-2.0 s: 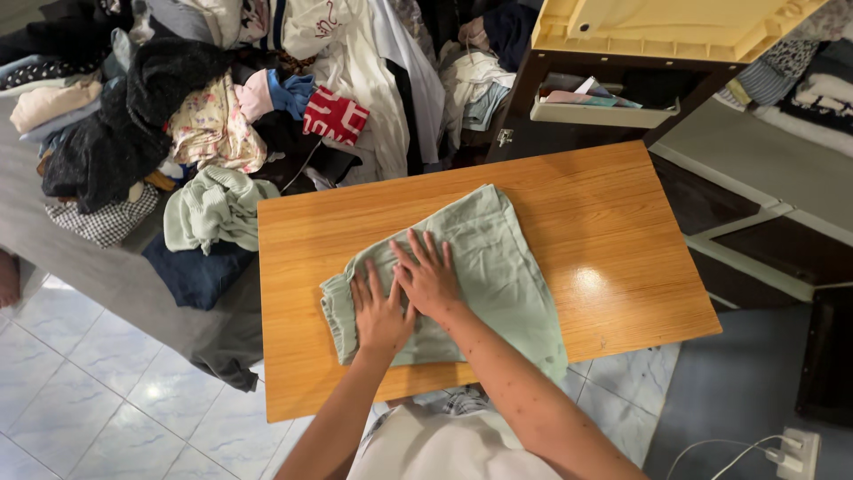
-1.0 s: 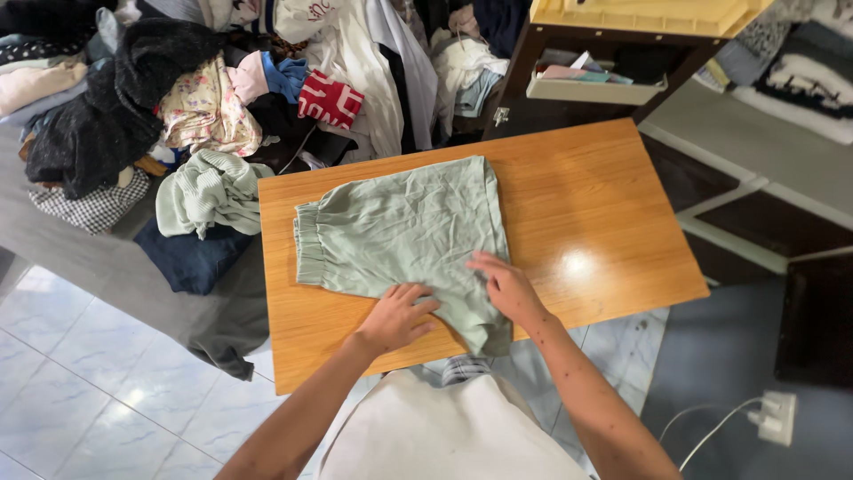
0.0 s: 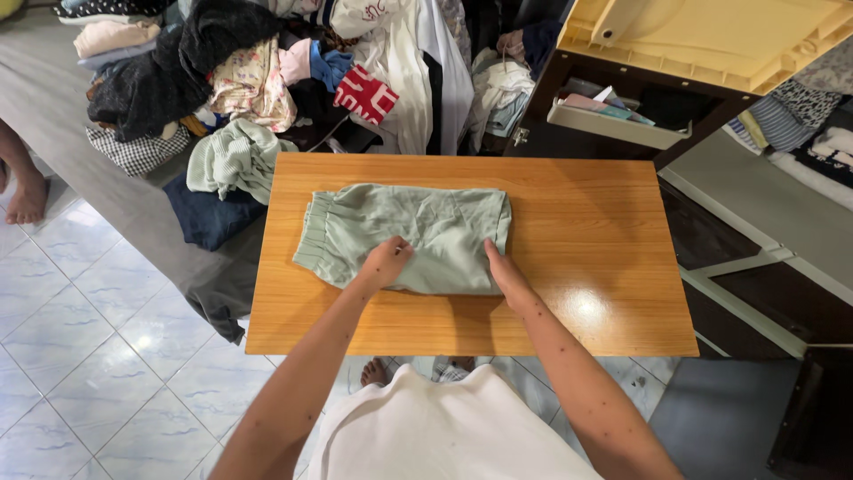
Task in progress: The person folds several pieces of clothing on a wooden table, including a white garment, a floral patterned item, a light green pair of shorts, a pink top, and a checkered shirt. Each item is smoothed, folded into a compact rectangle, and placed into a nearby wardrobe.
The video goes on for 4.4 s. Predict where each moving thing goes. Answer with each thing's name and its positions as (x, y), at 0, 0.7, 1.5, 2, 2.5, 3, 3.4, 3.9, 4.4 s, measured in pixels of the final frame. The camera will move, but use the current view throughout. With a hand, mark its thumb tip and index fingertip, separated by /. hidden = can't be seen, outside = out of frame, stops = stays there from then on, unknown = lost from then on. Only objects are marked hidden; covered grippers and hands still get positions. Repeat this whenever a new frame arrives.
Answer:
light green shorts: (407, 237) (406, 225) (426, 221) (450, 226) (440, 255) (432, 254) (422, 236) (415, 219) (412, 217)
left hand: (413, 249)/(406, 248) (427, 229)/(435, 209) (469, 275)/(484, 264) (422, 302)/(458, 280) (403, 311)/(427, 304) (398, 277)/(413, 274) (389, 233)/(384, 229) (374, 206)/(367, 203) (372, 196)/(365, 192)
right hand: (485, 245)/(481, 257) (486, 228)/(495, 212) (491, 259)/(519, 229) (504, 276)/(456, 259) (509, 318)/(452, 301) (479, 283)/(462, 268) (445, 239)/(452, 236) (448, 192)/(449, 207) (446, 198)/(458, 187)

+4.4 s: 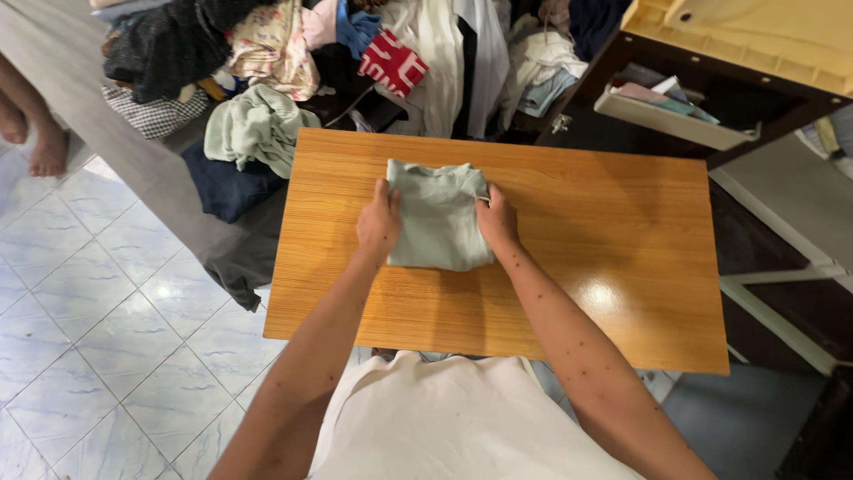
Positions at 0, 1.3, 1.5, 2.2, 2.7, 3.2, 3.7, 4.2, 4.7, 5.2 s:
light green shorts: (437, 217) (451, 224) (452, 232) (610, 289) (792, 327) (835, 283) outside outside outside outside
left hand: (397, 194)/(389, 188) (425, 229)/(391, 212) (430, 229)/(423, 226) (611, 249)/(597, 249) (817, 274)/(790, 276) outside/(832, 225) outside outside outside outside
right hand: (476, 199)/(488, 187) (481, 233)/(527, 229) (484, 237)/(519, 250) (665, 303)/(630, 297) outside/(823, 353) outside outside outside outside outside

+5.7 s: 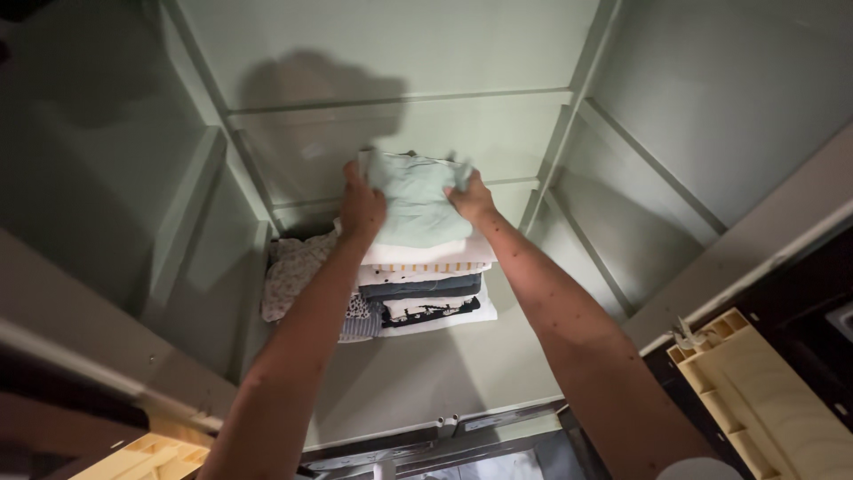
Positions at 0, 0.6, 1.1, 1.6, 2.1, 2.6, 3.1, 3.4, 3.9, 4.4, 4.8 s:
light green shorts: (417, 199) (424, 206) (419, 206) (419, 219) (419, 219) hidden hidden hidden hidden hidden hidden
left hand: (372, 191)/(351, 161) (417, 198)/(408, 174) (417, 204)/(402, 178) (396, 223)/(397, 210) outside/(296, 474) outside outside outside outside outside outside
right hand: (447, 192)/(470, 171) (421, 204)/(435, 176) (415, 206)/(432, 179) (413, 231)/(402, 224) (317, 471)/outside outside outside outside outside outside outside

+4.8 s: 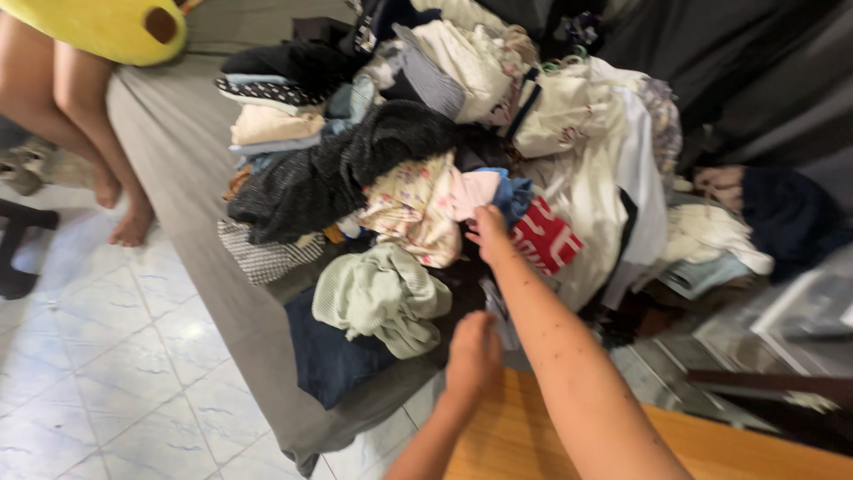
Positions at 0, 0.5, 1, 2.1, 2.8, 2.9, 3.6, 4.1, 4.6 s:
pink top: (473, 192) (504, 219) outside outside outside outside outside outside outside
left hand: (492, 332)/(491, 320) (438, 235)/(448, 243) (523, 307)/(542, 273) outside (533, 391)/(518, 375) (530, 390)/(517, 368) (565, 459)/(573, 442) outside/(518, 453) outside
right hand: (476, 209)/(476, 209) (542, 245)/(522, 221) outside outside outside outside outside outside outside

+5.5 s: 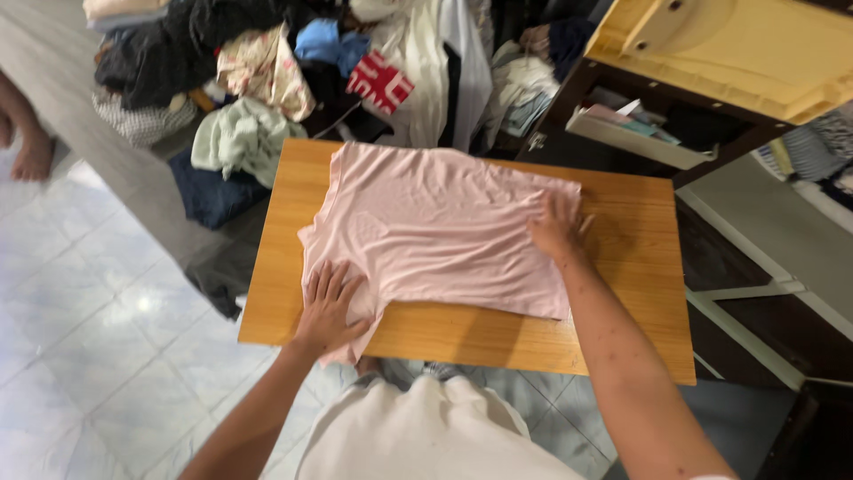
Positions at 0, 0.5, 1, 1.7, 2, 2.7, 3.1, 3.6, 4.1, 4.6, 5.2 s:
pink top: (440, 233) (435, 234) (442, 239) (434, 268) (441, 248) (438, 261) (438, 269) (440, 269) (436, 271) (438, 272) (453, 261)
left hand: (368, 321)/(361, 277) (371, 312)/(359, 270) (329, 356)/(340, 330) (349, 279)/(354, 293) (340, 254)/(334, 256) (322, 281)/(319, 266) (351, 244)/(347, 238) (356, 271)/(347, 252) (339, 307)/(337, 300) (373, 289)/(370, 259) (369, 222)/(363, 207)
right hand: (532, 210)/(552, 184) (515, 232)/(539, 199) (553, 321)/(549, 311) (556, 309)/(553, 309) (568, 284)/(582, 272) (566, 287)/(597, 265) (419, 330)/(413, 314) (404, 335)/(386, 310) (415, 324)/(404, 315) (499, 300)/(519, 273) (404, 235)/(419, 223)

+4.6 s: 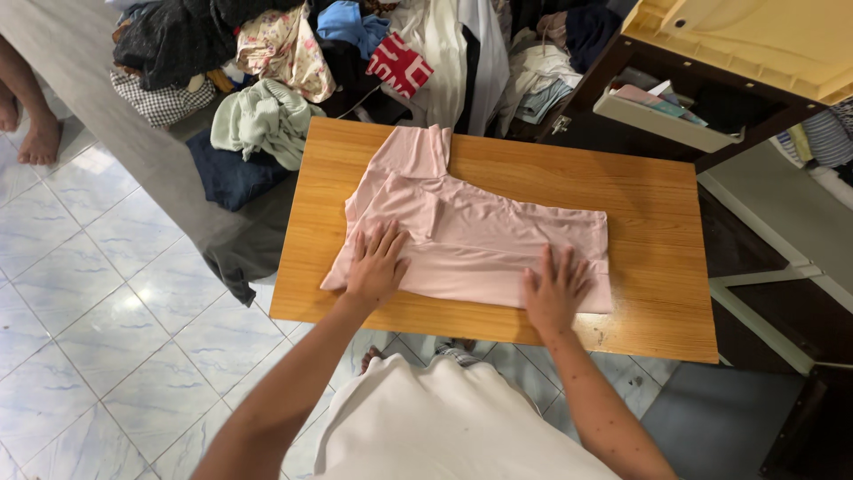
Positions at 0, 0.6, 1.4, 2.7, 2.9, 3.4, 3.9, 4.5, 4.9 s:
left hand: (407, 260)/(403, 231) (396, 198)/(390, 182) (372, 244)/(377, 225) (384, 127)/(383, 127) (354, 167)/(364, 156) (376, 267)/(369, 255) (373, 253)/(362, 243) (360, 222)/(375, 204) (397, 248)/(400, 218)
right hand: (528, 273)/(549, 246) (433, 210)/(447, 198) (419, 259)/(409, 244) (583, 206)/(585, 202) (597, 219)/(598, 214) (579, 272)/(588, 246) (513, 241)/(527, 221) (435, 232)/(439, 231) (429, 246)/(431, 216)

